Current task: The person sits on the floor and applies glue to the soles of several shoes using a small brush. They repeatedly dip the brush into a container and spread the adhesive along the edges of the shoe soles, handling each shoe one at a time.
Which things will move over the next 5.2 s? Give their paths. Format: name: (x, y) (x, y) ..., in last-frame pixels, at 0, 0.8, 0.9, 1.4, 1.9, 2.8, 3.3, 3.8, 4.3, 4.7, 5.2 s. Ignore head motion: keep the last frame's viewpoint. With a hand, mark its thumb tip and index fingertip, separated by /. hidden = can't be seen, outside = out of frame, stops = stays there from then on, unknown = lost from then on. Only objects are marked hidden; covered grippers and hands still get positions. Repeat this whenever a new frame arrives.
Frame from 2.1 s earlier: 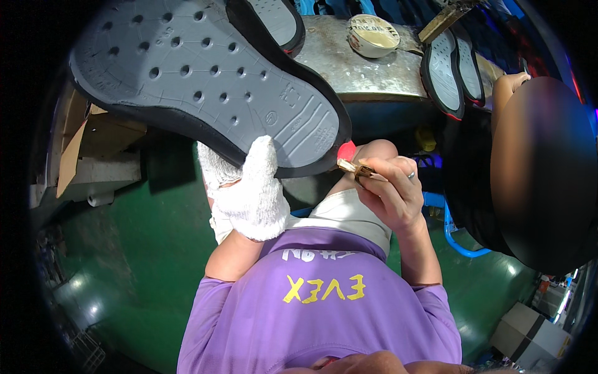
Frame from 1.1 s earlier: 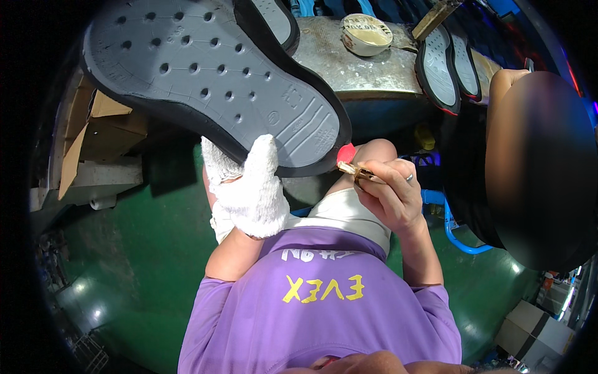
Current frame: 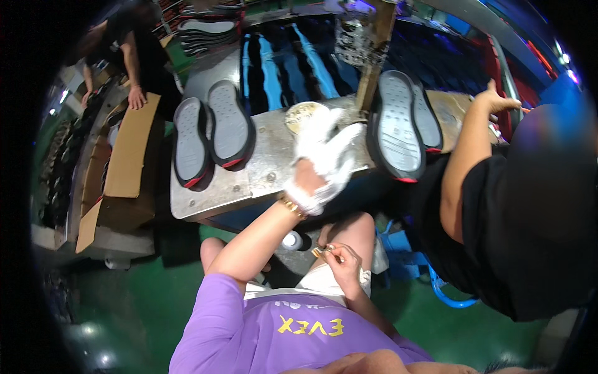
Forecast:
grey and black shoe sole with red tab: (229, 123) (226, 185) (226, 187) (233, 185) (236, 185) (181, 175) (183, 177) (175, 180) (177, 180) (179, 176) (183, 175)
small glue brush: (321, 253) (310, 123) (310, 125) (308, 121) (323, 122) (257, 232) (261, 225) (262, 242) (273, 223) (267, 227) (276, 222)
left hand: (348, 155)/(357, 127) (207, 241)/(204, 219) (209, 239)/(204, 219) (212, 231)/(217, 215) (234, 220)/(239, 200) (238, 230)/(232, 217) (237, 229)/(223, 217) (226, 229)/(212, 214) (232, 232)/(214, 217) stops
right hand: (326, 253)/(331, 254) (315, 124)/(319, 119) (311, 125)/(315, 121) (315, 121)/(313, 118) (329, 121)/(334, 117) (266, 237)/(261, 231) (270, 231)/(264, 227) (272, 249)/(267, 247) (283, 228)/(280, 226) (277, 235)/(272, 232) (285, 229)/(281, 227)

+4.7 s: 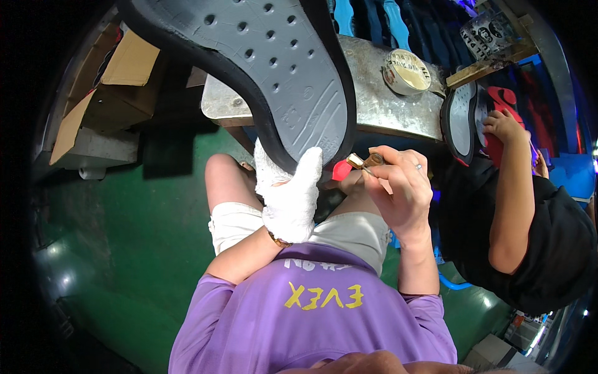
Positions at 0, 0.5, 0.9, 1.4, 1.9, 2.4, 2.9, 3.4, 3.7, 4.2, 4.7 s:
grey and black shoe sole with red tab: (263, 56) (262, 57) (266, 58) (261, 60) (264, 59) (272, 57) (276, 55) (278, 55) (292, 61) (262, 18) (364, 96)
small glue brush: (364, 163) (378, 160) (358, 171) (355, 186) (365, 178) (375, 179) (362, 202) (371, 199) (367, 212) (341, 201) (339, 193)
left hand: (316, 151)/(291, 125) (313, 155)/(283, 125) (315, 155)/(287, 127) (313, 154)/(287, 123) (318, 157)/(288, 123) (324, 162)/(300, 126) (329, 167)/(305, 126) (331, 168)/(310, 128) (329, 155)/(307, 115) (247, 38)/(268, 34) (350, 166)/(363, 129)
right hand: (368, 174)/(377, 171) (380, 171)/(389, 169) (361, 185)/(368, 182) (360, 196)/(366, 195) (365, 191)/(374, 189) (374, 191)/(384, 190) (365, 214)/(374, 215) (369, 212)/(380, 214) (370, 222)/(382, 223) (345, 200)/(350, 203) (347, 192)/(349, 190)

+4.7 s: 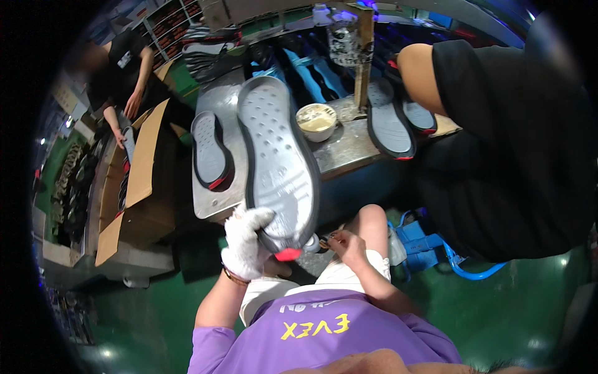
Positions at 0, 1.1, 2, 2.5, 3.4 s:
grey and black shoe sole with red tab: (278, 164) (391, 123) stops
grey and black shoe sole with red tab: (211, 151) (211, 151) (178, 169) (177, 195) (188, 195)
small glue brush: (325, 243) (325, 241) (328, 240) (289, 223) (294, 220)
left hand: (268, 215)/(274, 188) (368, 146)/(371, 122) (180, 197)/(173, 192) (219, 228)/(194, 220) (241, 235)/(213, 228)
right hand: (331, 239)/(334, 237) (330, 235)/(333, 235) (330, 233)/(331, 232) (295, 227)/(300, 225) (298, 224)/(302, 223)

